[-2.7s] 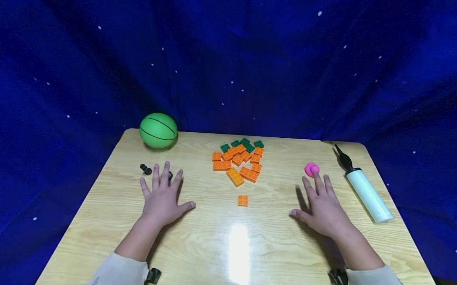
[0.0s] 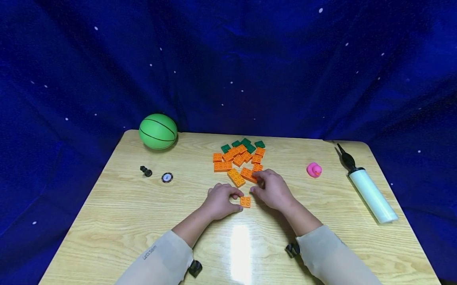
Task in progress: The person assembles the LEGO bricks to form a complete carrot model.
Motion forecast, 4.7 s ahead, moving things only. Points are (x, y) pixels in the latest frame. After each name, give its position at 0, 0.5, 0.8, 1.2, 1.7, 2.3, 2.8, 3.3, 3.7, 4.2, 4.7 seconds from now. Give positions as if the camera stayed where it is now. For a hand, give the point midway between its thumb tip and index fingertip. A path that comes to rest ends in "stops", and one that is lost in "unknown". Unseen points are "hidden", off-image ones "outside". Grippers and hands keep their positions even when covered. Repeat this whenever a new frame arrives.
long orange brick: (250, 175) (250, 175) (250, 176) (252, 177) (253, 180) (250, 188) (246, 196) (246, 200) stops
left hand: (246, 200) (246, 200) (246, 201) (246, 200) (244, 196) (240, 190) (244, 192) (244, 196) stops
right hand: (254, 180) (255, 176) (256, 177) (258, 176) (260, 178) (256, 186) (253, 193) (253, 197) (253, 199) (253, 199) (249, 184)

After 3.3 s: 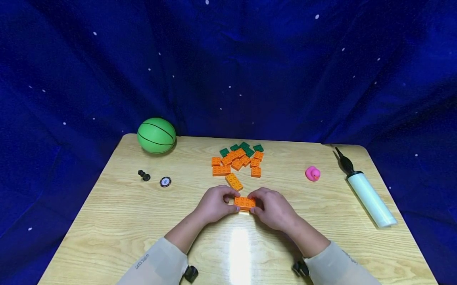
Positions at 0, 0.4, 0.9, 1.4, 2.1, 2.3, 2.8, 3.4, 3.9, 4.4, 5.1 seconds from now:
long yellow-orange brick: (234, 182) (234, 182) (234, 182) (234, 182) (234, 182) (234, 181) (235, 182) (242, 185) (247, 188) (253, 191) (257, 203)
right hand: (251, 201) (251, 202) (252, 203) (248, 188) (239, 181) (237, 181) (240, 181) (247, 183) (252, 185) (257, 188) (259, 198)

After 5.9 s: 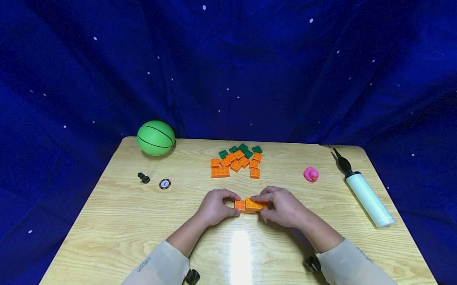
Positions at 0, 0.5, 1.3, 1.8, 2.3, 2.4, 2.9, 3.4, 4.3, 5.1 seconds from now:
long orange brick: (220, 172) (220, 172) (220, 172) (220, 172) (220, 172) (220, 172) (221, 172) (220, 173) (220, 179) (226, 188)
left hand: (243, 204) (243, 203) (243, 204) (237, 194) (227, 174) (227, 172) (225, 170) (224, 172) (225, 178) (232, 187)

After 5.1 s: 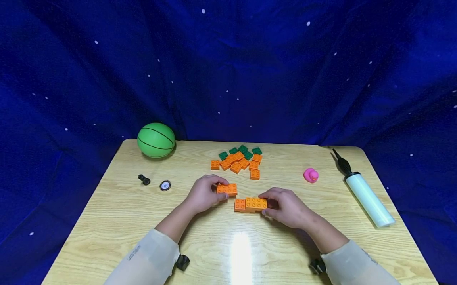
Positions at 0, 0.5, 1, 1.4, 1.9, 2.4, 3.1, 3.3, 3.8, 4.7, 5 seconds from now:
long orange brick: (226, 189) (232, 197) (234, 202) stops
square orange brick: (255, 174) (255, 174) (255, 174) (255, 174) (255, 174) (255, 174) (255, 174) (255, 174) (254, 175) (255, 181) (257, 183)
left hand: (232, 188) (237, 196) (239, 200) stops
right hand: (262, 202) (261, 202) (261, 202) (261, 203) (261, 202) (262, 195) (259, 180) (258, 177) (257, 173) (258, 178) (260, 179)

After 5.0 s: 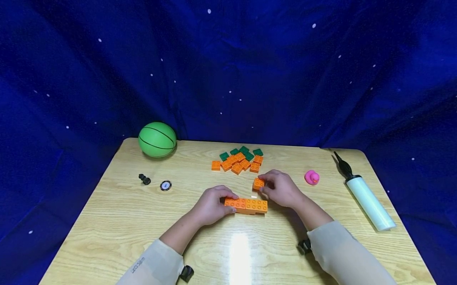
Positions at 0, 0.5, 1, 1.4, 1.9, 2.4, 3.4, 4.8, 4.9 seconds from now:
square orange brick: (258, 184) (261, 187) (263, 196) (262, 202) stops
right hand: (261, 180) (263, 184) (263, 193) (263, 199) stops

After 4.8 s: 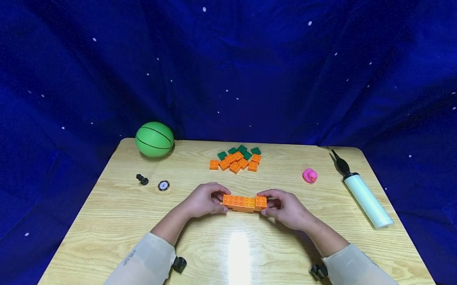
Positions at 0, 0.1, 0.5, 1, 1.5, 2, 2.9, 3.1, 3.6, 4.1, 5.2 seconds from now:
square orange brick: (214, 165) (214, 165) (214, 165) (214, 165) (214, 165) (214, 165) (211, 168) (212, 170) (216, 172) (230, 183) (246, 200)
left hand: (232, 200) (232, 200) (226, 196) (220, 174) (218, 165) (220, 164) (217, 166) (217, 168) (221, 171) (234, 183) (250, 197)

